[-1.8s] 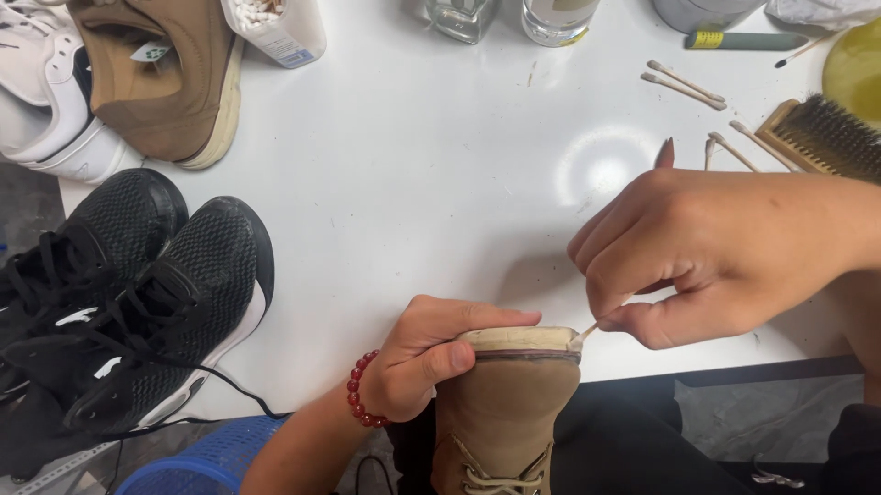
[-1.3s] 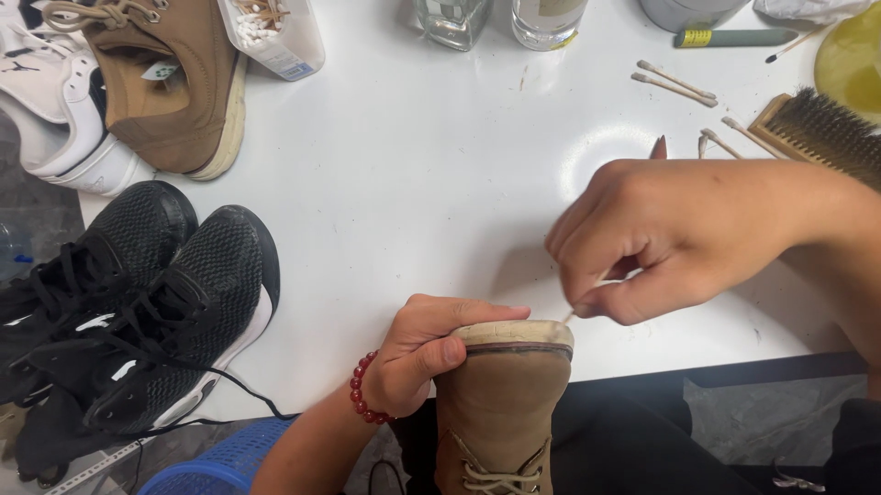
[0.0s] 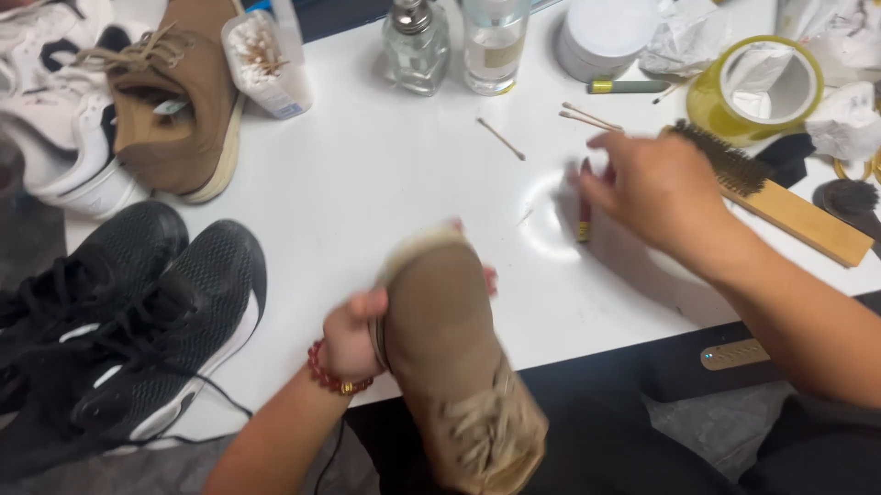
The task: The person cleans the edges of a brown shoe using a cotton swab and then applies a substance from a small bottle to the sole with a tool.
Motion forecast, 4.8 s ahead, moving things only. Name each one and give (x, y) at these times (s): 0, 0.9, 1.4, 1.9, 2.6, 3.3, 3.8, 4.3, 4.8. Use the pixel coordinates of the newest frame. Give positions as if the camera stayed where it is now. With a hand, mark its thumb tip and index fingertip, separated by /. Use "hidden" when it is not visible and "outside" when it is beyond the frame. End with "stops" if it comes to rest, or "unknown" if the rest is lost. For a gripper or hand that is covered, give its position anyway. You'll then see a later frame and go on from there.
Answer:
brown suede lace-up shoe: (457, 364) (468, 311) (451, 304) (437, 291) (439, 288) (448, 295) (457, 305) (352, 269) (382, 226)
reddish-brown pencil-like tool: (585, 201) (515, 217) (480, 232) (477, 238) (480, 259) (472, 260) (476, 179) (453, 168) (512, 108)
left hand: (378, 293)/(464, 234) (403, 221)/(416, 191) (407, 230)/(418, 195) (403, 232)/(413, 191) (405, 236)/(414, 193) (411, 239)/(416, 194) (402, 236)/(414, 195) (175, 233)/(235, 130) (163, 265)/(222, 152)
right hand: (581, 172)/(594, 142) (525, 235)/(521, 200) (499, 237)/(482, 208) (497, 251)/(481, 223) (505, 262)/(486, 239) (493, 259)/(477, 235) (492, 178)/(487, 159) (472, 149)/(459, 173) (523, 97)/(502, 115)

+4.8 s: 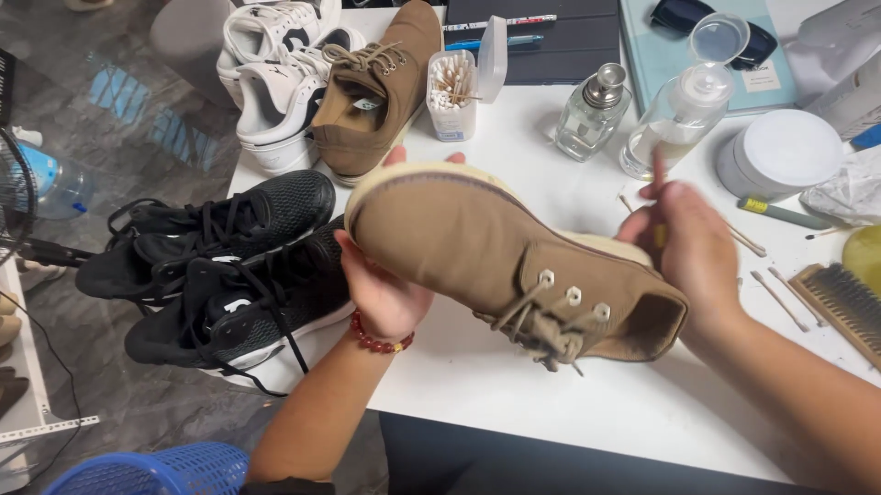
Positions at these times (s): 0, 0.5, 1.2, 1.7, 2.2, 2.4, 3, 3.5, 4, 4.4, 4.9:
brown suede lace-up shoe: (509, 261) (527, 307) (519, 215) (537, 196) stops
reddish-brown pencil-like tool: (659, 197) (649, 158) (648, 284) (577, 308) (572, 307) (571, 310) (571, 311) (569, 315) (558, 325) stops
left hand: (340, 232)/(402, 152) (403, 263)/(476, 264) (471, 342)/(443, 229) (509, 347)/(453, 241) (511, 347)/(458, 241) (513, 347)/(458, 241) (511, 347)/(459, 240) (511, 346)/(456, 242) (500, 342)/(452, 237) stops
right hand: (671, 190)/(640, 199) (659, 166)/(640, 179) (648, 289)/(659, 269) (577, 312)/(587, 291) (572, 314)/(581, 296) (572, 312)/(583, 294) (573, 311)/(579, 294) (572, 314)/(578, 300) (563, 325)/(571, 315) (556, 326)/(566, 316) (560, 318)/(570, 309)

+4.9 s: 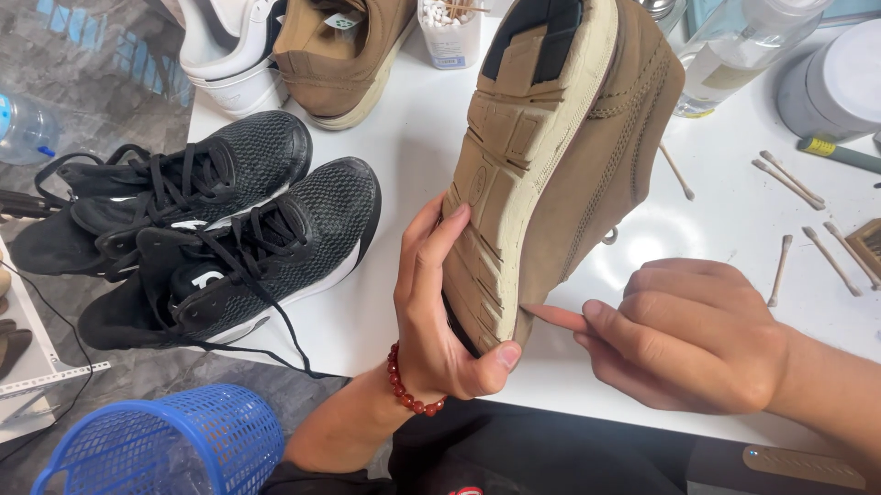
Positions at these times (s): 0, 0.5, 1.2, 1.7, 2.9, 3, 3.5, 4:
reddish-brown pencil-like tool: (578, 323) (575, 327) (571, 331) (572, 328) (607, 279) (606, 290) (593, 310) (619, 236)
left hand: (511, 337)/(454, 215) (511, 336)/(451, 214) (510, 336)/(452, 212) (505, 336)/(455, 210) (494, 346)/(447, 208) (493, 347)/(448, 209) (495, 347)/(448, 207) (514, 343)/(451, 218)
right hand: (583, 316)/(597, 309) (585, 317)/(595, 310) (583, 312)/(593, 309) (583, 312)/(594, 305) (611, 276)/(625, 270) (608, 279)/(625, 276) (597, 293)/(614, 286) (616, 240)/(634, 235)

